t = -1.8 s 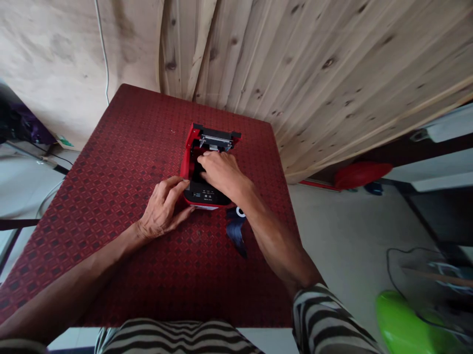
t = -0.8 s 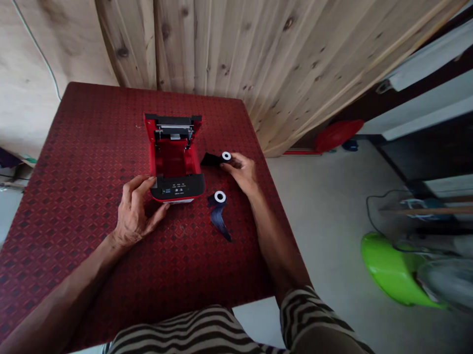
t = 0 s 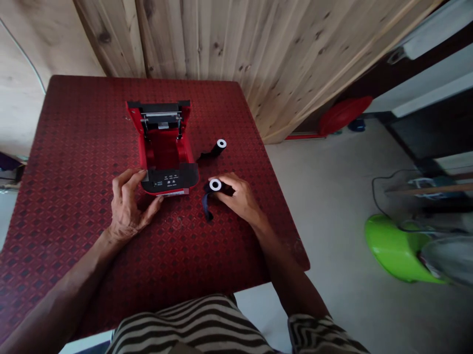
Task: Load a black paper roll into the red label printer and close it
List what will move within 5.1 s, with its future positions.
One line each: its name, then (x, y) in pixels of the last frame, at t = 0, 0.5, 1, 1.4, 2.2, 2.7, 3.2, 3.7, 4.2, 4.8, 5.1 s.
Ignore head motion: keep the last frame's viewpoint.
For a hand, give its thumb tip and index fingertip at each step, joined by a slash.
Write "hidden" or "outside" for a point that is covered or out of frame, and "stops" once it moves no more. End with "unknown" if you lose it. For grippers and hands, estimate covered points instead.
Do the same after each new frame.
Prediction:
black paper roll with white core: (215, 188) (169, 155) (165, 160) (165, 161) (169, 166) hidden hidden hidden (169, 161) (169, 161) (165, 155)
left hand: (162, 196)/(144, 170) (161, 198)/(145, 173) (162, 198)/(146, 172) (162, 199)/(145, 172) (149, 143)/(161, 135) (169, 203)/(164, 160) (168, 199)/(157, 160) (157, 196)/(151, 173) (157, 194)/(147, 177) (160, 196)/(146, 174) (160, 198)/(147, 174)
right hand: (214, 191)/(208, 184) (180, 159)/(167, 154) (172, 152)/(168, 154) (176, 155)/(165, 162) (180, 173)/(177, 180) (182, 175)/(178, 181) (184, 183)/(179, 172) (193, 196)/(190, 185) (194, 196)/(190, 183) (172, 154)/(166, 158) (168, 156)/(160, 156)

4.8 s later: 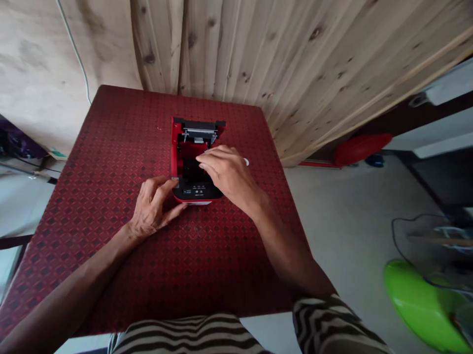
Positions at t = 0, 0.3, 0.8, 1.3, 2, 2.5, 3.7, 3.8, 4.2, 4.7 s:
black paper roll with white core: (246, 162) (246, 162) (246, 162) (246, 162) (246, 162) (246, 162) (191, 165) (191, 165) (191, 167) (192, 170)
black paper roll with white core: (193, 170) (190, 164) (190, 164) (213, 166) (249, 201) (244, 206) stops
right hand: (201, 164)/(195, 167) (194, 165)/(186, 164) (193, 166)/(188, 162) (214, 174)/(208, 164) (243, 208)/(244, 199) (255, 180)/(257, 165) (198, 162)/(187, 161) (199, 163)/(188, 161) (196, 164)/(188, 165) (193, 185)/(192, 186)

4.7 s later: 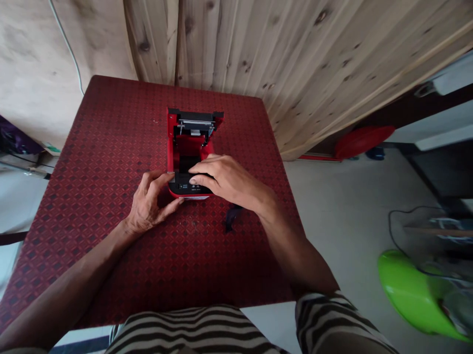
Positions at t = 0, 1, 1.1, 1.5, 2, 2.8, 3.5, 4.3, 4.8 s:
left hand: (182, 198)/(174, 174) (199, 196)/(184, 168) (202, 197)/(185, 169) (200, 193)/(186, 170) (179, 163)/(180, 155) (186, 159)/(190, 153) (183, 148)/(180, 143) (189, 171)/(195, 166) (202, 199)/(196, 167)
right hand: (190, 180)/(189, 181) (193, 166)/(191, 178) (196, 166)/(190, 176) (197, 166)/(193, 178) (200, 156)/(190, 163) (198, 153)/(191, 159) (201, 164)/(193, 173) (206, 177)/(199, 183) (209, 180)/(204, 182)

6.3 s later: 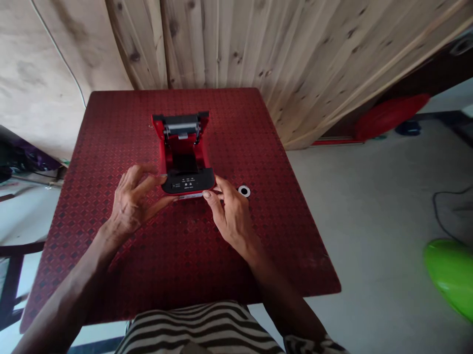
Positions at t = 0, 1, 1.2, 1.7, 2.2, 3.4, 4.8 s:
black paper roll with white core: hidden (177, 155) (176, 156) (238, 147) (231, 159) stops
black paper roll with white core: (243, 193) (243, 193) (243, 193) (243, 193) (243, 193) (179, 161) (185, 170)
left hand: (172, 196)/(165, 181) (174, 196)/(163, 174) (175, 196)/(164, 174) (175, 197)/(164, 175) (176, 197)/(165, 173) (175, 199)/(164, 175) (170, 156)/(179, 146)
right hand: (205, 192)/(204, 179) (178, 151)/(172, 156) (185, 154)/(178, 153) (236, 155)/(240, 146) (237, 169)/(235, 153) (191, 159)/(180, 158) (196, 179)/(189, 186)

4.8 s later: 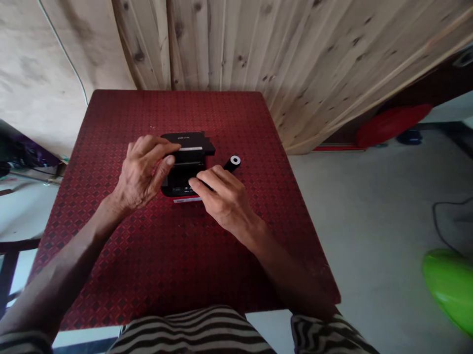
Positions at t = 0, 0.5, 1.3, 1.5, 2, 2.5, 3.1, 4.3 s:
black paper roll with white core: (186, 173) hidden hidden hidden hidden (185, 167) (185, 167) (241, 189)
left hand: (172, 159)/(181, 149) (183, 191)/(183, 171) (176, 200)/(168, 178) (174, 199)/(169, 178) (175, 200)/(168, 182) (176, 199)/(168, 177) stops
right hand: (197, 183)/(189, 189) (197, 183)/(189, 186) (204, 200)/(205, 188) (203, 202)/(204, 189) (202, 202)/(203, 189) (205, 200)/(206, 186) (188, 160)/(182, 168) (239, 196)/(240, 184)

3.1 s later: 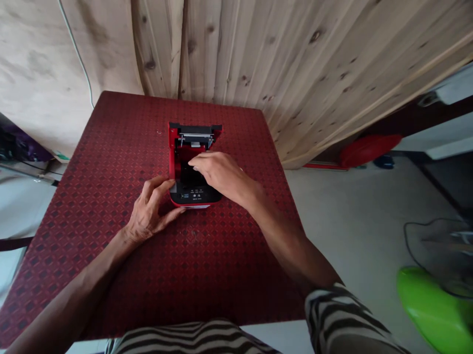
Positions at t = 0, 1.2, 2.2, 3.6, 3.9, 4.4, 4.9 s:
black paper roll with white core: (238, 175) (238, 175) (239, 175) (190, 170) (190, 169) (192, 171) (191, 174)
black paper roll with white core: (190, 173) (245, 200) (243, 204) stops
left hand: (183, 208)/(175, 180) (183, 207)/(176, 180) (184, 207)/(176, 180) (196, 198)/(191, 184) (192, 183)/(187, 185) (191, 182)/(182, 181) (173, 175)/(174, 175)
right hand: (196, 168)/(189, 175) (243, 206)/(244, 195) (236, 181)/(233, 171) (196, 170)/(190, 167) (194, 167)/(189, 167) (198, 174)/(195, 183) (197, 176)/(193, 187)

